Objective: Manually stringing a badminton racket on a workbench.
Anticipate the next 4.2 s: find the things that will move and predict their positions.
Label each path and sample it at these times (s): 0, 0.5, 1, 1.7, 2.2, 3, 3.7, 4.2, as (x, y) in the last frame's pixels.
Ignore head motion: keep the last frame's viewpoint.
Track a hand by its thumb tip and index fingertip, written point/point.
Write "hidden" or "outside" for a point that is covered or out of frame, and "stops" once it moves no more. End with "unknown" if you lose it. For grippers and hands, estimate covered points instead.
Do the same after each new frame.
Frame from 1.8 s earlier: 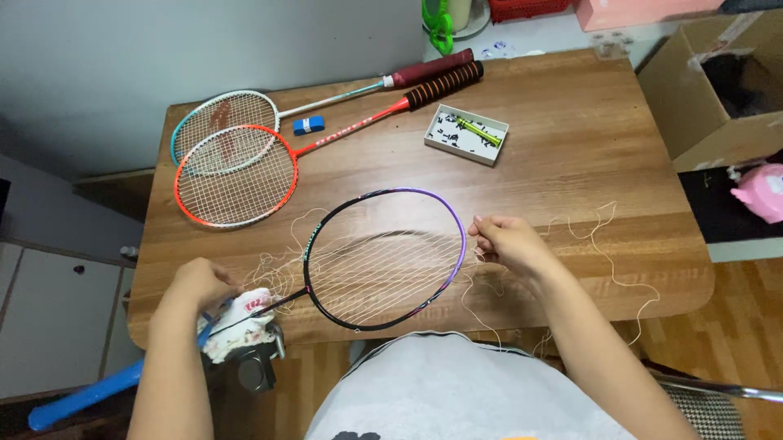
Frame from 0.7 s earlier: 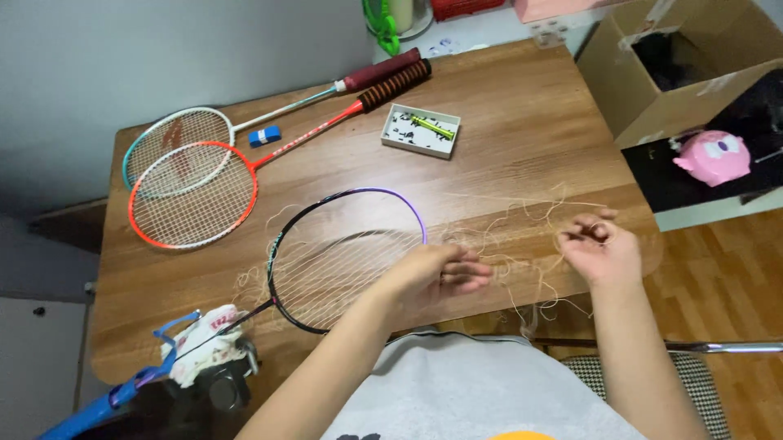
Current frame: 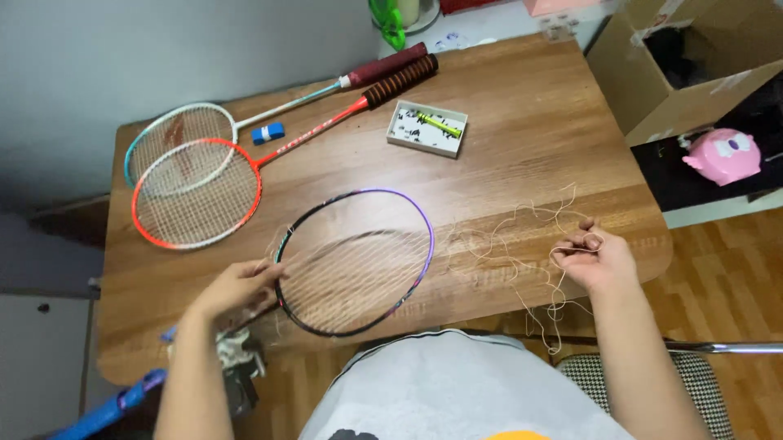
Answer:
thin white racket string: (508, 244) (477, 242) (525, 247) (513, 250) (515, 213) (477, 231) (458, 229) (464, 226)
left hand: (274, 271)/(278, 279) (136, 144)/(115, 132) (274, 199)/(282, 190) (452, 206)/(470, 212) (493, 334)/(510, 335) (438, 211)/(449, 194) (223, 254)/(231, 251) (238, 234)/(246, 222)
right hand: (587, 226)/(591, 223) (585, 246)/(587, 240) outside/(782, 317) (544, 391)/(547, 406) (463, 194)/(456, 203) (426, 188)/(425, 205) (466, 182)/(463, 204) (532, 170)/(519, 175)

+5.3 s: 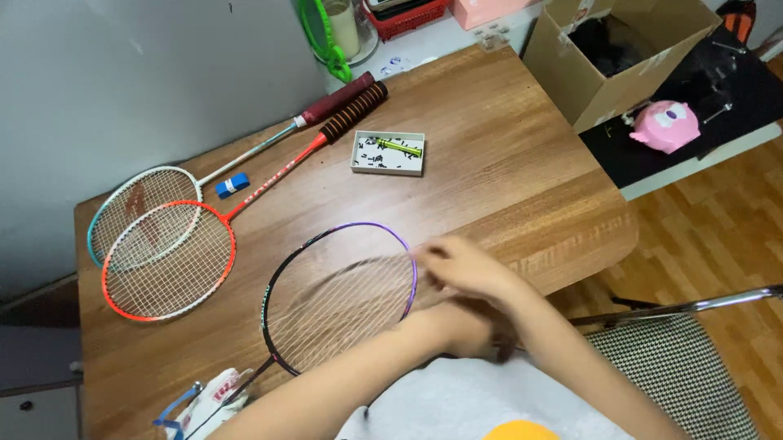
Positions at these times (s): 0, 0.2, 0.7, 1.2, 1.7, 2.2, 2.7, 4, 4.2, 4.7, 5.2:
thin white racket string: (434, 281) (453, 270) (467, 278) (421, 252) (464, 252) (427, 294) (367, 308) (308, 316) (278, 321) (231, 346) (187, 404)
left hand: (499, 342)/(507, 336) (483, 329)/(495, 321) (429, 240)/(424, 234) (472, 302)/(470, 295) (414, 236)/(440, 243) (245, 308)/(243, 276) (263, 328)/(271, 331) (230, 323)/(237, 341) (235, 323)/(250, 330) (201, 359)/(231, 369) (185, 350)/(201, 370)
right hand: (423, 253)/(420, 256) (455, 213)/(446, 195) (587, 197)/(579, 200) (399, 224)/(404, 236) (553, 166)/(543, 152) (554, 269)/(560, 271) (450, 245)/(457, 232) (366, 293)/(405, 292) (287, 308)/(315, 318) (240, 322)/(232, 339) (170, 419)/(180, 423)

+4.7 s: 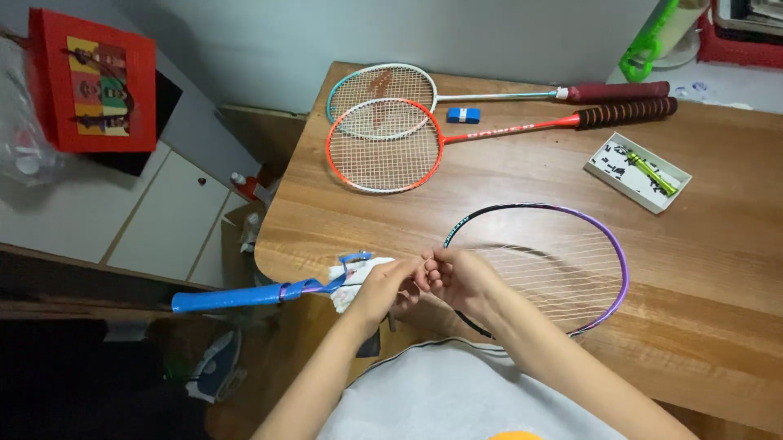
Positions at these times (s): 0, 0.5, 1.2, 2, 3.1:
thin white racket string: (428, 263) (383, 284) (347, 321) (358, 328) (398, 335)
left hand: (410, 258)/(422, 281) (395, 242)/(398, 265) (336, 276)/(366, 304) (311, 296)/(332, 304) (367, 322)/(375, 326)
right hand: (439, 249)/(428, 258) (376, 287)/(379, 295) (342, 335)/(333, 333) (323, 374)/(322, 381) (324, 409)/(320, 410)

